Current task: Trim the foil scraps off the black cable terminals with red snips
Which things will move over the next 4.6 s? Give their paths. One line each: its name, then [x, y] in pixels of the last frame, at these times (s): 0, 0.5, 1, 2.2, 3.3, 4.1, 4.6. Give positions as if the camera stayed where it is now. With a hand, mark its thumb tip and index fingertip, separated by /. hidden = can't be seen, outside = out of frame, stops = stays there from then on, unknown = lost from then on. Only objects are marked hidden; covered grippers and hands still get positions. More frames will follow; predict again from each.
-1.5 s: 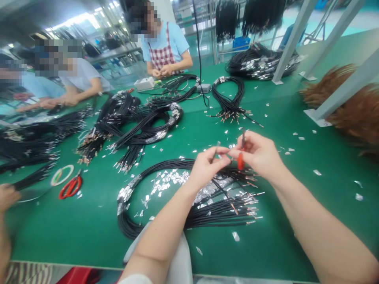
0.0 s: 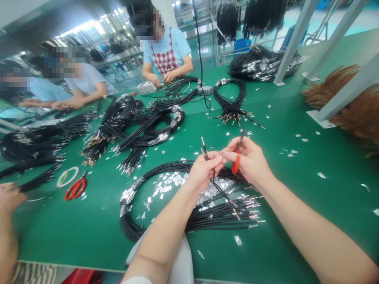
red-handled snips: [238, 154] [238, 152] [232, 166] [243, 160] [240, 160] [232, 169] [235, 166]
left hand: [224, 155]/[223, 163] [224, 156]/[223, 159] [216, 150]/[215, 154] [224, 161]/[223, 165] [229, 171]/[228, 173] [215, 147]/[216, 144] [218, 150]/[217, 156]
right hand: [223, 153]/[230, 146] [226, 149]/[237, 146] [217, 166]/[228, 163] [225, 155]/[232, 152] [225, 153]/[234, 151] [219, 161]/[224, 163] [222, 159]/[227, 159]

